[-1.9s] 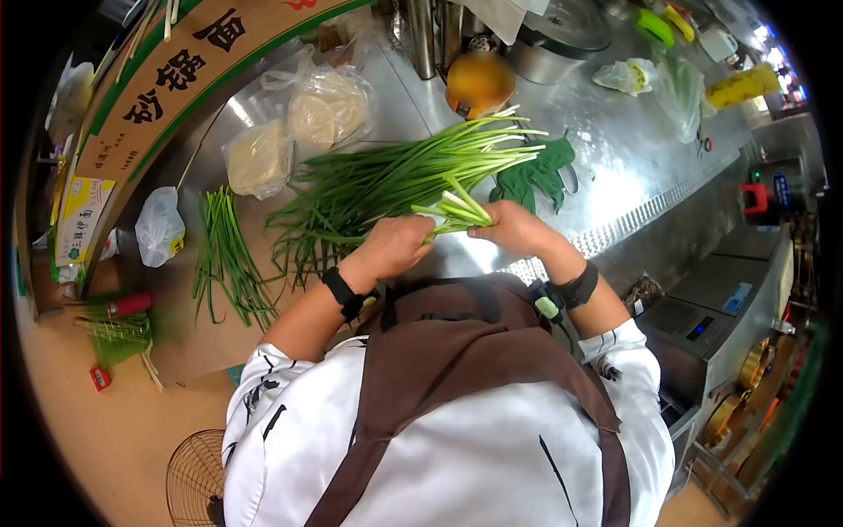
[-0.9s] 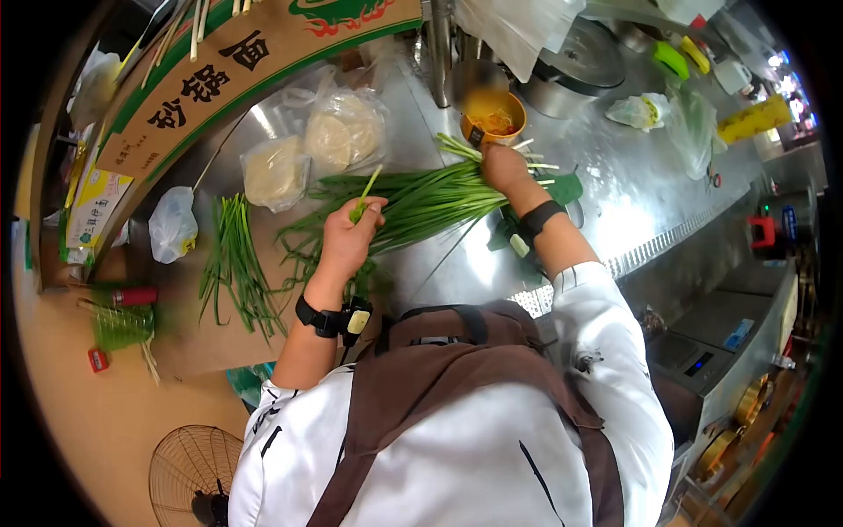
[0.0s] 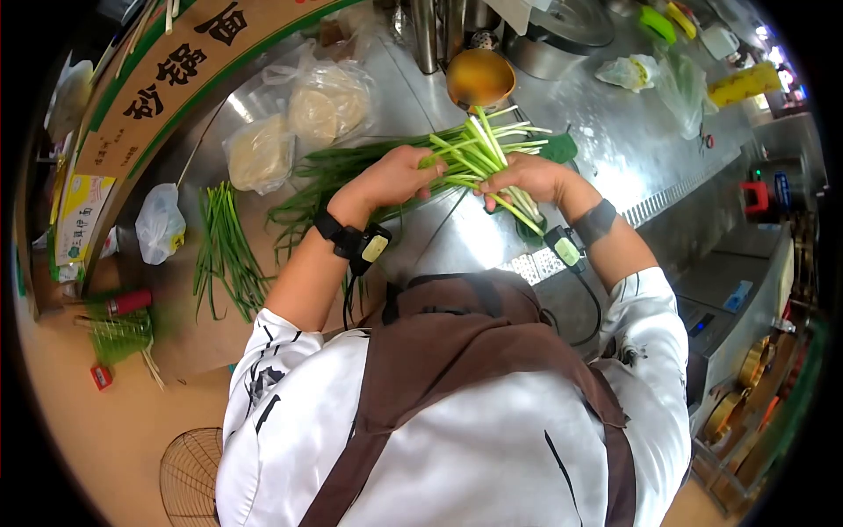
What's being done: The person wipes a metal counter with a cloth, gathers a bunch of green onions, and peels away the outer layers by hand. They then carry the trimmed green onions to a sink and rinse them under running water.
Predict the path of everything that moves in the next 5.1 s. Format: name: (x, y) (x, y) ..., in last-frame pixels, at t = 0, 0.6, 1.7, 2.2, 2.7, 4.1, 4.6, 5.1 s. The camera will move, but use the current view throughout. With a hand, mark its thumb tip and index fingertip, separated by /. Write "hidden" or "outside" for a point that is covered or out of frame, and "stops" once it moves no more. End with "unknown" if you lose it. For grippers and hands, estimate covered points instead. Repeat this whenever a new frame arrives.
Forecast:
bunch of whole green onions: (395, 161) (395, 155) (395, 162) (395, 162) (395, 162) (417, 163) (408, 169) (408, 169)
bundle of pale green onion stalks: (498, 169) (513, 168) (527, 173) (513, 183) (503, 182) (468, 161) (454, 166) (591, 117)
handful of green onion leaves: (389, 191) (382, 191) (383, 196) (388, 207) (401, 213) (383, 185) (391, 184) (135, 254)
left hand: (446, 170)/(448, 174) (433, 175)/(434, 176) (439, 191)/(443, 195) (441, 200)/(444, 204) (456, 197)/(459, 194) (415, 168)/(419, 164) (420, 166)/(415, 152) (76, 219)/(85, 215)
right hand: (484, 184)/(477, 188) (494, 182)/(490, 176) (514, 184)/(506, 184) (500, 206)/(496, 207) (488, 197)/(483, 201) (481, 166)/(476, 152) (464, 182)/(467, 174) (577, 126)/(585, 125)

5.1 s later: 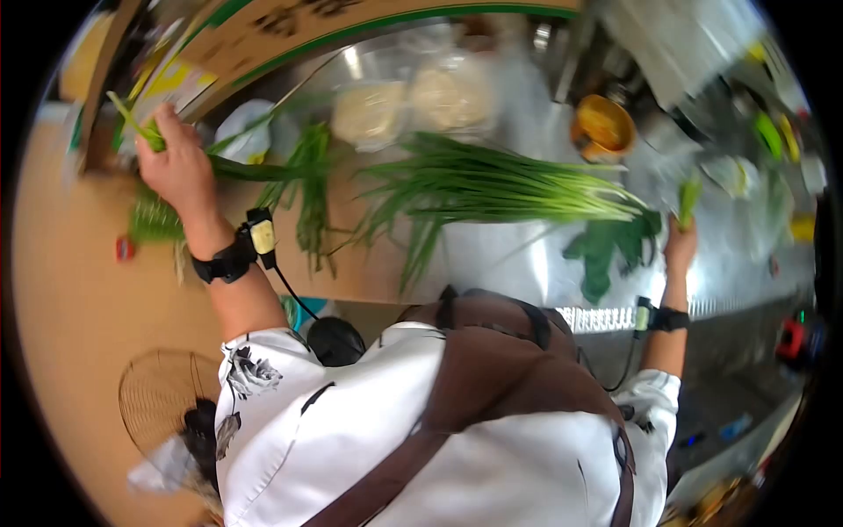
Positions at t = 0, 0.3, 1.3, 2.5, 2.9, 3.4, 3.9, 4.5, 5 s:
bunch of whole green onions: (494, 187) (494, 187) (511, 184) (523, 193) (523, 193) (512, 181) (525, 182) stops
bundle of pale green onion stalks: (686, 208) (670, 203) (670, 216) stops
handful of green onion leaves: (217, 163) (175, 191) (315, 179) stops
bundle of pale green onion stalks: hidden hidden hidden (558, 234) (596, 222) (589, 214) (573, 237) (598, 197) (593, 218)
handful of green onion leaves: hidden hidden hidden (495, 217) (440, 156) (499, 204) (496, 220) (487, 148) (507, 195)
left hand: (164, 105)/(175, 104) (161, 136)/(153, 146) (486, 200)/(495, 194) (534, 214)/(535, 209) (458, 106)/(466, 119) (540, 202)/(550, 191) (531, 221)/(541, 211) (508, 132)/(509, 125) (546, 197)/(564, 181)
right hand: (671, 212)/(678, 212) (661, 209)/(680, 204) (582, 206)/(582, 190) (559, 243)/(569, 249) (592, 217)/(597, 214) (590, 221)/(597, 214) (579, 246)/(582, 238) (600, 205)/(604, 194) (605, 222)/(599, 212)

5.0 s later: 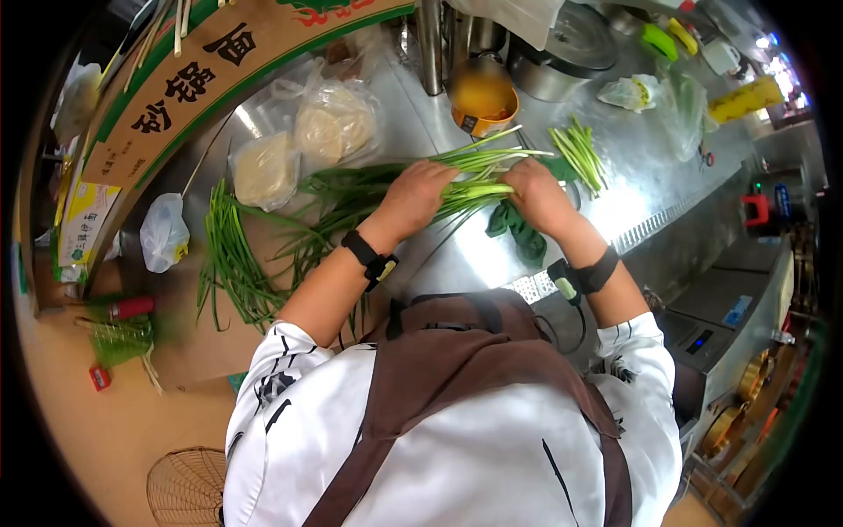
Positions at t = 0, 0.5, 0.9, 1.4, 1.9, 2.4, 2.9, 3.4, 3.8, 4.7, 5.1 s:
bundle of pale green onion stalks: (498, 188) (508, 195) (475, 178) (498, 186) (495, 202) (470, 196) (472, 203) (472, 205) (465, 201) (490, 170) (495, 179)
handful of green onion leaves: (408, 200) (365, 189) (396, 190) (426, 207) (378, 191) (410, 206) (421, 209) (423, 220) (420, 215) (386, 185) (435, 205)
left hand: (446, 188)/(457, 166) (389, 167)/(387, 163) (416, 181)/(415, 176) (449, 202)/(452, 192) (397, 173)/(401, 173) (424, 201)/(425, 189) (439, 201)/(438, 197) (440, 219)/(443, 205) (436, 207)/(439, 192) (410, 185)/(403, 168) (448, 203)/(450, 194)
right hand: (512, 187)/(501, 181) (504, 201)/(503, 200) (482, 184)/(479, 175) (491, 200)/(487, 198) (490, 213)/(492, 220) (481, 200)/(479, 192) (482, 205)/(483, 196) (487, 204)/(482, 196) (482, 198)/(470, 189) (500, 176)/(497, 164) (507, 181)/(502, 171)

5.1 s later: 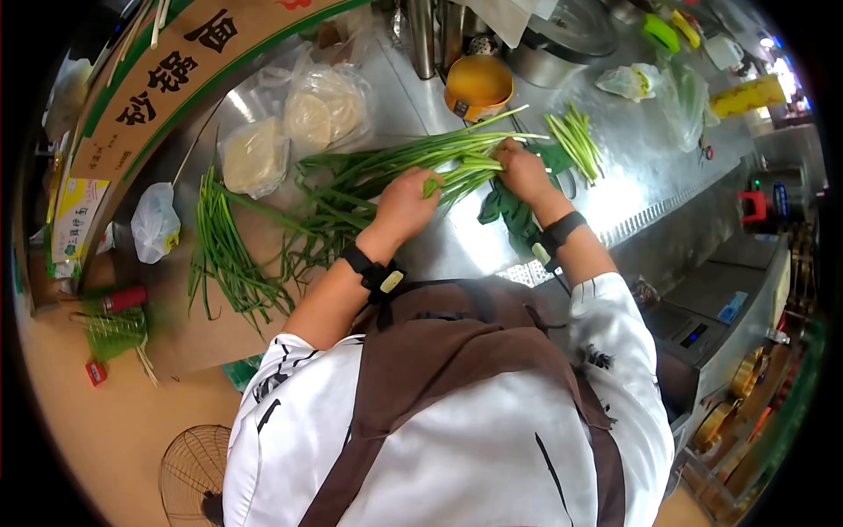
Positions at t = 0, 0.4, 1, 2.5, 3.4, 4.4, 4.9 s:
bundle of pale green onion stalks: (487, 165) (481, 162) (456, 183) (463, 198) (468, 179) (448, 177) (458, 179)
handful of green onion leaves: (424, 191) (428, 192) (437, 209) (414, 219) (415, 209) (398, 196) (419, 207)
left hand: (438, 189)/(440, 180) (446, 182)/(449, 167) (447, 203)/(454, 189) (426, 212)/(428, 205) (424, 202)/(430, 190) (409, 196)/(407, 180) (426, 204)/(434, 190)
right hand: (500, 167)/(495, 157) (474, 184)/(472, 179) (460, 198)/(455, 191) (454, 211)/(453, 212) (467, 201)/(465, 198) (464, 181)/(466, 178) (463, 200)/(460, 197)

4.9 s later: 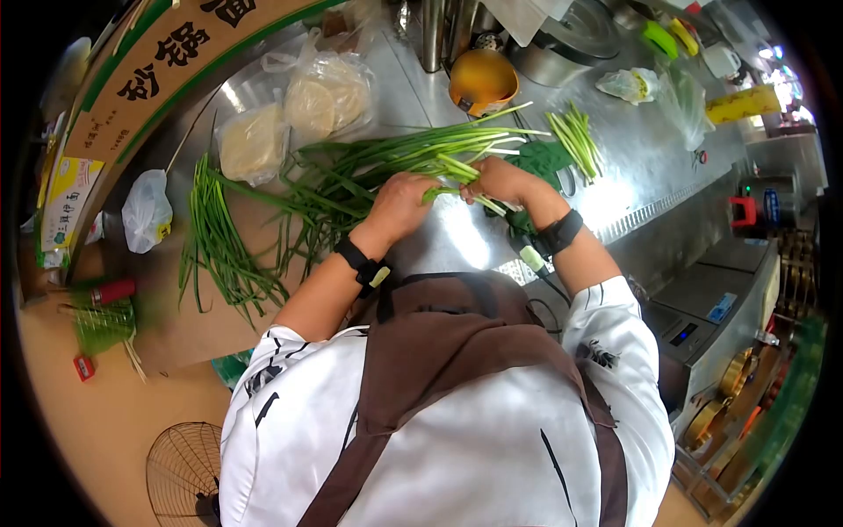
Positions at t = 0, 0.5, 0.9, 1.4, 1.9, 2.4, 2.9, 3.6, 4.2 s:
bundle of pale green onion stalks: (464, 171) (454, 187) (471, 166) (472, 165) (454, 180) (471, 177) (449, 175) (460, 185) (460, 147)
handful of green onion leaves: (424, 198) (418, 203) (378, 165) (418, 186) (420, 191) (365, 153) (412, 182) (414, 190) (407, 168)
left hand: (431, 194)/(440, 181) (425, 200)/(429, 191) (390, 163)/(389, 149) (426, 182)/(429, 173) (437, 191)/(436, 185) (386, 141)/(383, 140) (421, 176)/(426, 168) (421, 186)/(420, 179) (412, 168)/(410, 156)
right hand: (467, 192)/(464, 189) (445, 203)/(451, 206) (466, 177)/(470, 174) (473, 181)/(476, 172) (459, 189)/(461, 185) (458, 191)/(458, 191) (463, 178)/(466, 174) (462, 193)/(466, 191) (474, 152)/(470, 144)

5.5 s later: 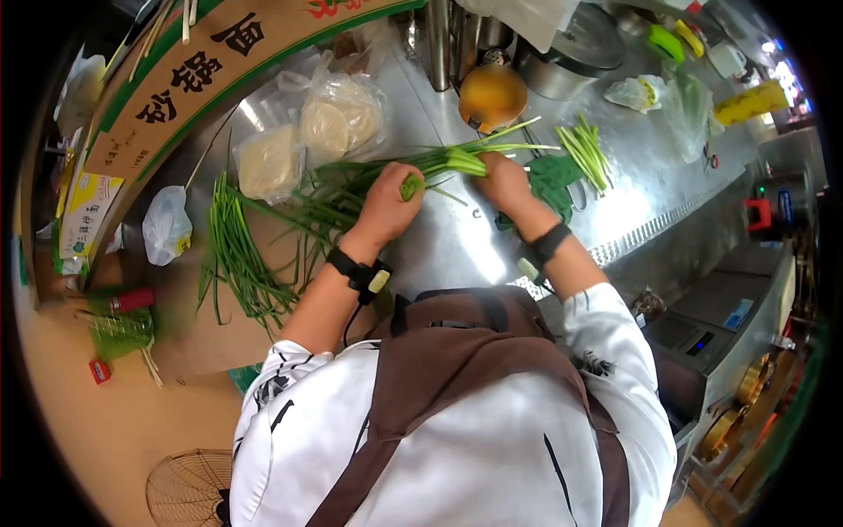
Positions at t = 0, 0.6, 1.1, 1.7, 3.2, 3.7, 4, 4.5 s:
bundle of pale green onion stalks: (469, 162) (464, 161) (471, 212) (483, 170) (478, 191) (577, 136) (592, 147) (580, 148)
handful of green onion leaves: (408, 188) (429, 200) (433, 222) (390, 186) (427, 201) (350, 171) (399, 182) (438, 177)
left hand: (420, 187)/(418, 175) (434, 197)/(431, 185) (436, 223)/(441, 212) (402, 177)/(397, 168) (442, 197)/(440, 188) (378, 162)/(369, 148) (416, 179)/(416, 166) (444, 176)/(444, 166)
right hand: (477, 166)/(479, 158) (475, 165)/(472, 157) (472, 224)/(478, 216) (494, 175)/(492, 167) (465, 206)/(471, 204) (577, 146)/(581, 133) (552, 140)/(558, 123) (485, 171)/(485, 167)

